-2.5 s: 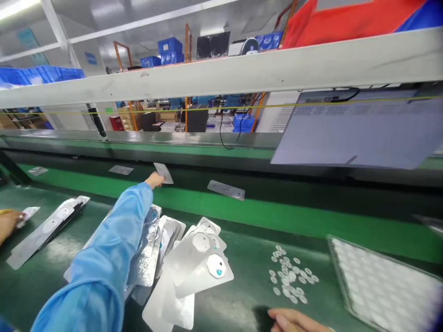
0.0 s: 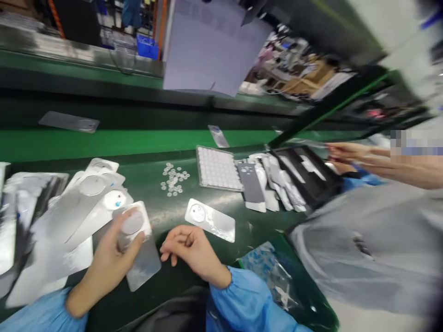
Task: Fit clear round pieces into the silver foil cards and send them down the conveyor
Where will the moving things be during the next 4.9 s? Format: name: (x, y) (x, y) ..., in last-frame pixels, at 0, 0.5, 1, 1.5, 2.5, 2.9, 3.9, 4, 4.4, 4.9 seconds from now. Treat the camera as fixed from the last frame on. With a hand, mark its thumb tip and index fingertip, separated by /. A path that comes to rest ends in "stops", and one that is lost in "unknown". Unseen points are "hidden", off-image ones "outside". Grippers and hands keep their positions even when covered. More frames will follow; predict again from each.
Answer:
silver foil card: (138, 245) (127, 255) (126, 254) (123, 256) (122, 254) (118, 256) (116, 261) (119, 257) (111, 263) (83, 129)
small clear round piece: hidden (149, 235) (152, 236) (149, 235) (143, 228) (140, 228) hidden hidden hidden hidden
left hand: (144, 231)/(134, 210) (150, 240)/(153, 244) (151, 242)/(153, 239) (149, 241)/(152, 233) (140, 241)/(136, 216) (142, 242)/(120, 198) (137, 227)/(136, 217) (136, 227)/(136, 216) (133, 224)/(135, 225) (91, 194)/(73, 174)
right hand: (161, 246)/(164, 249) (147, 236)/(150, 243) (150, 233)/(154, 245) (148, 232)/(152, 246) (143, 227)/(146, 234) (138, 226)/(143, 234) (138, 237)/(138, 232) (139, 235)/(138, 230) (129, 262)/(147, 274) (104, 122)/(112, 130)

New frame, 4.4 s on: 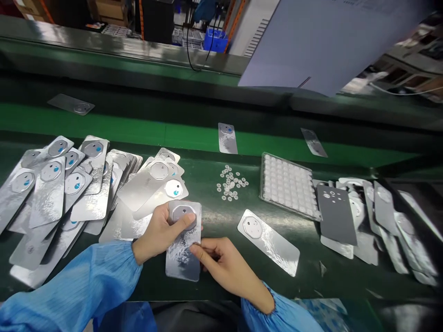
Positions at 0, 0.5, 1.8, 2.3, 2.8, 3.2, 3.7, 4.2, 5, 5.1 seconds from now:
silver foil card: (184, 242) (183, 124) (79, 116) stops
silver foil card: (144, 184) (146, 183) (180, 219) (183, 228) (186, 227) (188, 229) (188, 228) (187, 227) (185, 229) (185, 230)
small clear round piece: hidden hidden hidden hidden hidden (207, 219) (202, 222) (201, 221) (197, 212) (197, 212)
left hand: (198, 213)/(194, 213) (159, 175)/(148, 154) (189, 201)/(183, 206) (191, 208)/(188, 201) (189, 207)/(181, 181) (200, 222)/(203, 216) (198, 223)/(206, 218) (198, 223)/(205, 217) (197, 225)/(184, 183) (197, 225)/(183, 182)
right hand: (188, 245)/(199, 263) (188, 111)/(190, 119) (187, 224)/(194, 241) (210, 225)/(206, 215) (203, 294)/(194, 300) (214, 215)/(208, 223) (204, 219)/(202, 233) (200, 222)/(198, 229) (198, 211)/(200, 223) (197, 212)/(198, 223)

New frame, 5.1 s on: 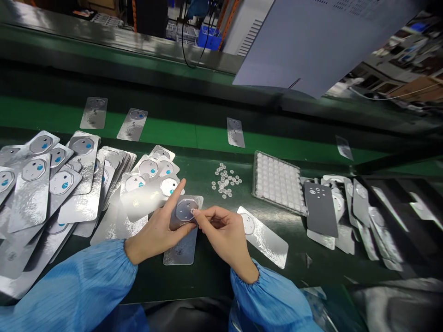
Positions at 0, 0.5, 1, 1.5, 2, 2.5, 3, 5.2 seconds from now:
silver foil card: (182, 231) (189, 233) (169, 218) (173, 120) (186, 111) stops
silver foil card: (132, 125) (132, 125) (132, 125) (97, 111) (190, 182) (180, 220) (182, 233) (180, 240)
left hand: (193, 224)/(179, 181) (198, 222)/(173, 176) (180, 193)/(175, 181) (107, 107)/(95, 103) (192, 174)/(184, 169) (189, 197)/(185, 196) (192, 209)/(186, 217) (176, 203)/(189, 199)
right hand: (194, 211)/(195, 222) (195, 209)/(193, 210) (180, 207)/(184, 218) (186, 128)/(188, 135) (189, 194)/(184, 202) (182, 230)/(188, 242) (200, 214)/(187, 207) (197, 218)/(192, 220)

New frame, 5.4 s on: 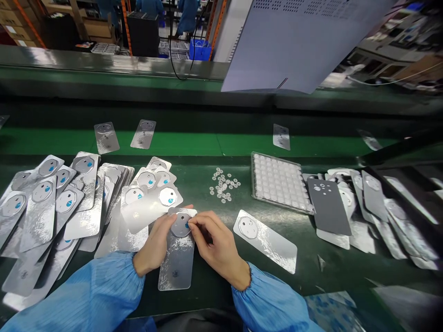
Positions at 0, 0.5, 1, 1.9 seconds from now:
left hand: (175, 214)/(189, 210) (193, 221)/(195, 224) (189, 223)/(183, 232) (170, 220)/(178, 217)
right hand: (193, 225)/(188, 226) (206, 220)/(198, 218) (197, 229)/(186, 221) (192, 231)/(186, 230)

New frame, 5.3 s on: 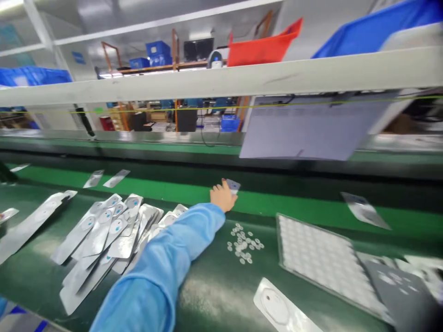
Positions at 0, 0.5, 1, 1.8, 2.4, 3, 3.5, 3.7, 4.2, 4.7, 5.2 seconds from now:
silver foil card: (232, 187) (213, 225) (191, 267) (191, 287) (193, 292) (192, 290) (190, 298) (193, 295) (190, 296) (201, 300) (198, 295)
small clear round piece: hidden hidden hidden hidden hidden hidden hidden hidden hidden outside (235, 324)

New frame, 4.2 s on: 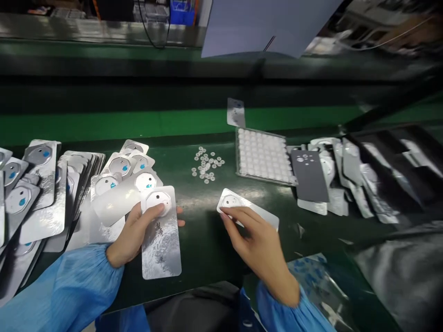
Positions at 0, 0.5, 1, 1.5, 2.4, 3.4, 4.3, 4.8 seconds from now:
silver foil card: (161, 232) (177, 230) (169, 227) (183, 238) (182, 240) (176, 229) (201, 114) (201, 114)
silver foil card: (236, 113) (236, 113) (236, 113) (236, 113) (236, 113) (236, 113) (187, 93) (166, 227)
small clear round piece: hidden (186, 270) (208, 247) (187, 233) (181, 215) hidden hidden hidden
left hand: (168, 202)/(171, 201) (173, 217)/(172, 200) (178, 224)/(152, 178) (187, 239)/(195, 229) (183, 235)/(159, 183) (163, 200)/(159, 186) (197, 99)/(177, 99) (172, 197)/(171, 186)
right hand: (225, 214)/(217, 211) (192, 298)/(186, 273) (202, 249)/(205, 260) (185, 234)/(188, 242) (181, 215)/(183, 223) (169, 223)/(179, 235) (218, 172)/(219, 183) (169, 221)/(184, 236)

